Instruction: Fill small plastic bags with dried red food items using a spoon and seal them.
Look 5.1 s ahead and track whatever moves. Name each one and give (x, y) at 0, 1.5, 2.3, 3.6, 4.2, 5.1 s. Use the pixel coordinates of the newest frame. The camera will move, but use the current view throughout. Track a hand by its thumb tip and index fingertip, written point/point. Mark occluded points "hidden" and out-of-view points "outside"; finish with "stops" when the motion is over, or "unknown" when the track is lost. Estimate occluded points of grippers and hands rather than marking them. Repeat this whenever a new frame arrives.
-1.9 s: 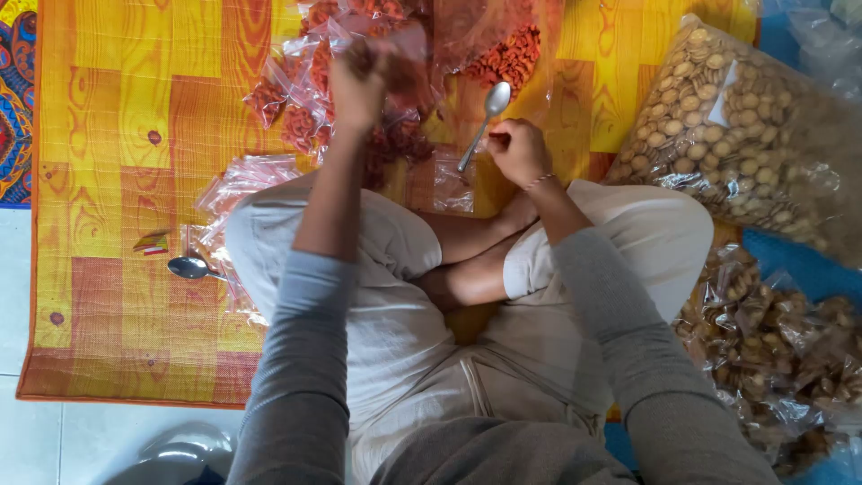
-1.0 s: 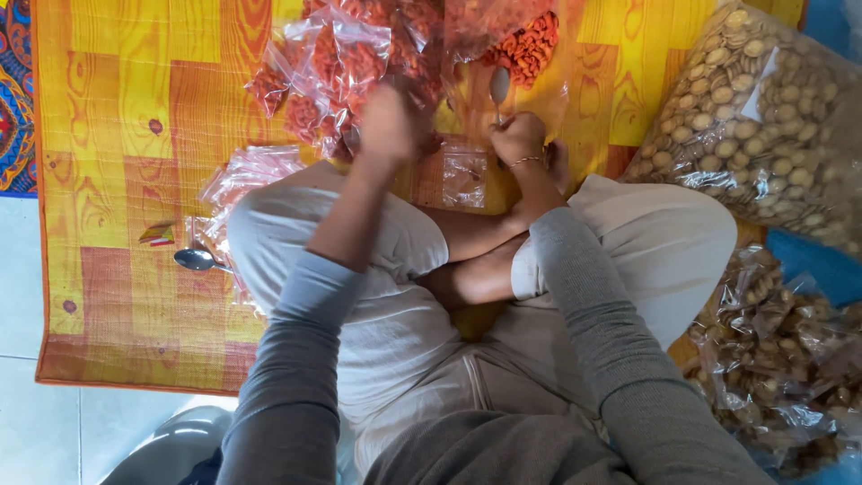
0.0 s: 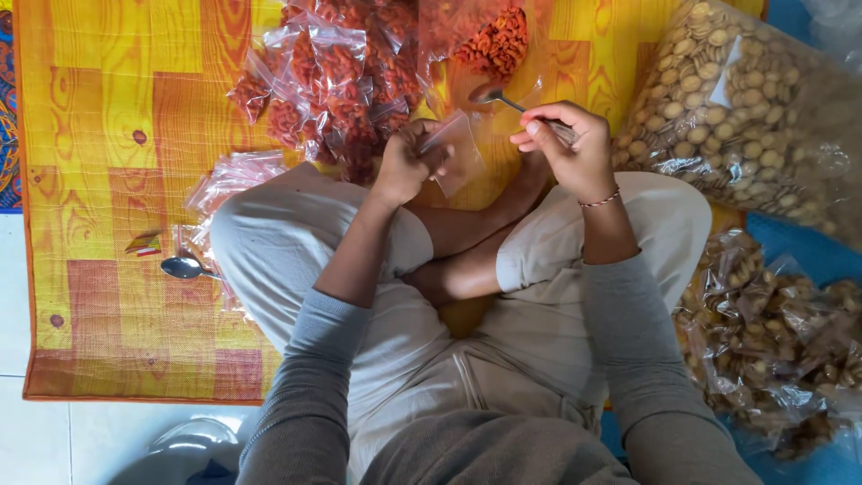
metal spoon: (519, 109) (509, 173) (493, 165) (514, 122) (521, 105) (512, 123)
small clear zip bag: (451, 151) (463, 131) (464, 147) (449, 135) stops
left hand: (446, 154)/(447, 131) (468, 145)/(449, 145) (477, 180)/(469, 137) (468, 145)/(441, 116) stops
right hand: (530, 121)/(524, 116) (476, 132)/(490, 128) (464, 161)/(458, 152) (512, 121)/(515, 120) (528, 115)/(530, 106) (547, 147)/(544, 135)

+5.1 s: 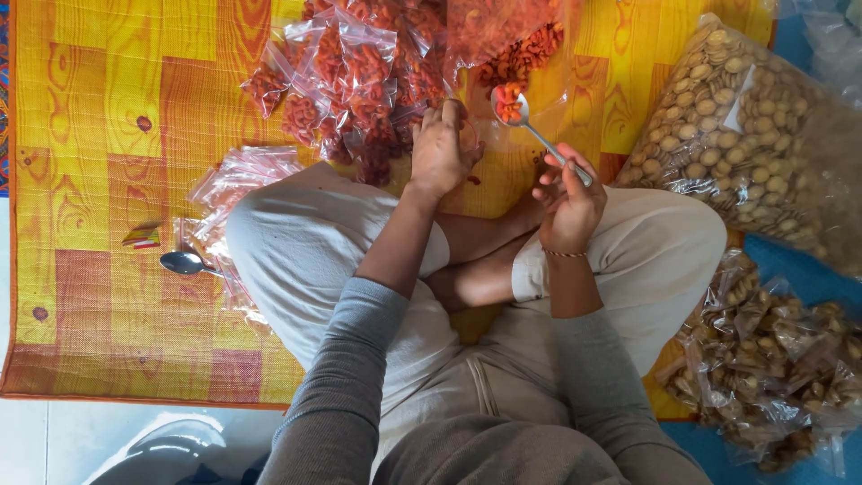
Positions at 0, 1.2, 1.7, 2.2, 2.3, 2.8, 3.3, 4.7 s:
metal spoon: (536, 133) (523, 138) (503, 118) (497, 117) (504, 122) (535, 147) (538, 138) (518, 156)
right hand: (570, 160)/(566, 148) (536, 147)/(534, 141) (519, 135)/(515, 127) (516, 132)/(512, 124) (531, 138)/(526, 130) (547, 168)/(547, 152) (545, 144)/(547, 138) (543, 181)/(542, 163)

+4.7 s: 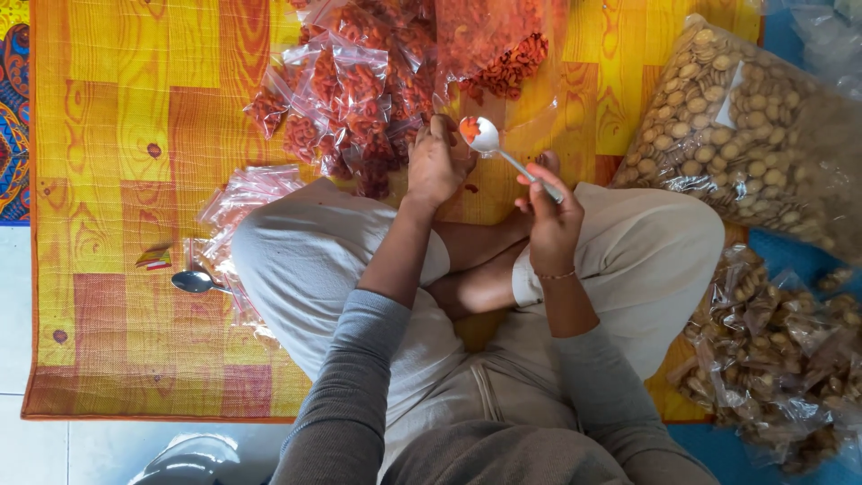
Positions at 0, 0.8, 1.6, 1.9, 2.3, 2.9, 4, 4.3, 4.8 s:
metal spoon: (509, 159) (489, 114) (507, 148) (506, 151) (496, 126) (492, 117) (498, 158) (489, 134) (489, 111)
right hand: (534, 182)/(533, 165) (501, 128)/(501, 119) (530, 179)/(528, 162) (525, 180)/(524, 159) (508, 138)/(509, 131) (508, 138)/(506, 125) (519, 185)/(513, 166) (512, 144)/(505, 136) (501, 116)/(492, 103)

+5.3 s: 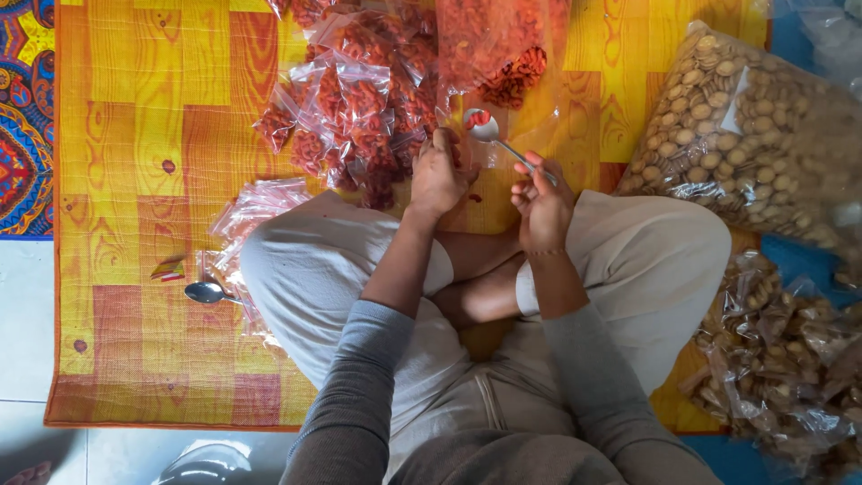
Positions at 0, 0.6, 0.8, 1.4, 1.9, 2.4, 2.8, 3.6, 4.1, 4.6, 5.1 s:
metal spoon: (508, 148) (509, 136) (505, 121) (514, 138) (524, 160) (529, 154) (501, 123) (498, 156) (493, 112) stops
small clear zip bag: (462, 156) (459, 158) (463, 161) (461, 157) (462, 154) (451, 151) (446, 152) (460, 149) (467, 143) (493, 141) (492, 144)
left hand: (476, 170)/(453, 144) (475, 173)/(450, 146) (480, 172)/(453, 147) (477, 172)/(452, 144) (487, 163)/(465, 142) (480, 153)/(450, 135) (467, 159)/(442, 136) (479, 160)/(453, 136) (495, 157)/(468, 128) (488, 177)/(469, 123) (498, 168)/(495, 139)
right hand: (539, 165)/(529, 155) (534, 150)/(528, 139) (519, 131)/(513, 121) (535, 158)/(530, 146) (546, 189)/(544, 167) (536, 168)/(538, 160) (506, 135)/(507, 126) (527, 187)/(525, 166) (511, 147)/(521, 112) (528, 116)/(523, 124) (516, 130)/(516, 131)

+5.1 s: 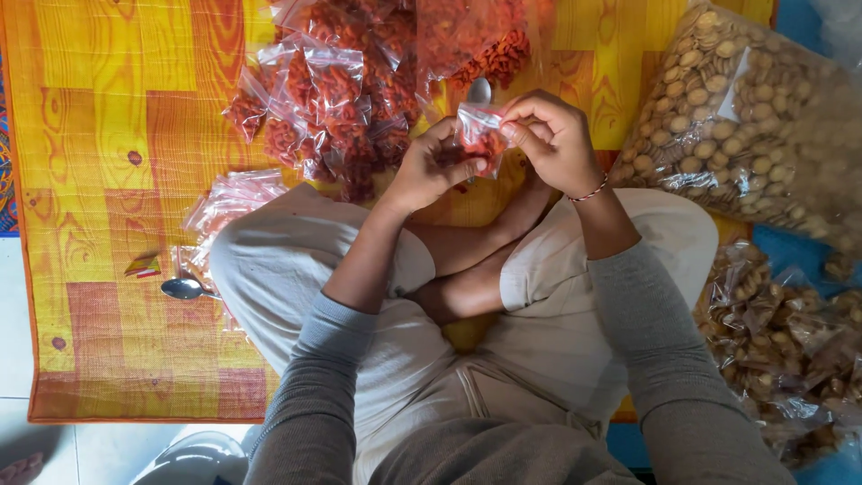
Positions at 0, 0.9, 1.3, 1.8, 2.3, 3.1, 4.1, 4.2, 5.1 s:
small clear zip bag: (481, 139) (473, 151) (469, 151) (468, 154) (468, 155) (390, 128) (390, 118) stops
bunch of empty clear zip bags: (194, 263) (194, 263) (194, 263) (194, 263) (194, 263) (194, 263) (199, 261) (200, 255) (412, 156)
left hand: (487, 165)/(484, 133) (473, 139)/(478, 129) (467, 134)/(470, 128) (467, 133)/(469, 127) (471, 139)/(472, 134) (381, 112)/(381, 105) (239, 235)/(220, 228) (239, 245)/(224, 241) (379, 166)/(391, 150)
right hand: (506, 124)/(506, 126) (482, 132)/(484, 121) (478, 133)/(482, 128) (475, 135)/(479, 131) (480, 135)/(482, 137) (458, 138)/(459, 130) (462, 146)/(462, 141) (461, 146)/(460, 140) (471, 134)/(470, 128)

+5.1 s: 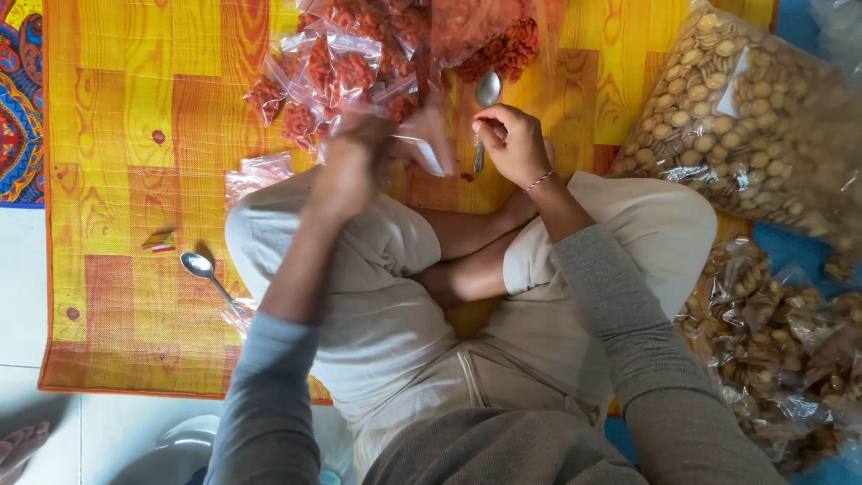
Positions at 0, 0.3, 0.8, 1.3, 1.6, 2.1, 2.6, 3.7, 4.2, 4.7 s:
metal spoon: (483, 117) (483, 117) (483, 117) (483, 117) (483, 117) (483, 117) (483, 117) (485, 117) (500, 118) (485, 98)
bunch of empty clear zip bags: (420, 140) (472, 163) (476, 192) (481, 182) (456, 196) stops
small clear zip bag: hidden hidden hidden hidden (485, 149) (472, 158) (475, 160) (464, 143) stops
left hand: (389, 148)/(401, 134) (460, 161)/(462, 163) (461, 194)/(466, 180) (487, 169)/(483, 145) (478, 157)/(470, 151) (486, 166)/(477, 161) (472, 172)/(461, 160) (469, 166)/(459, 124) stops
right hand: (477, 124)/(476, 119) (495, 134)/(494, 139) (491, 175)/(486, 174) (488, 152)/(485, 133) (498, 151)/(490, 124) (487, 145)/(487, 133) (482, 156)/(482, 144) (486, 144)/(494, 133) (508, 141)/(507, 141) (483, 118)/(484, 106)

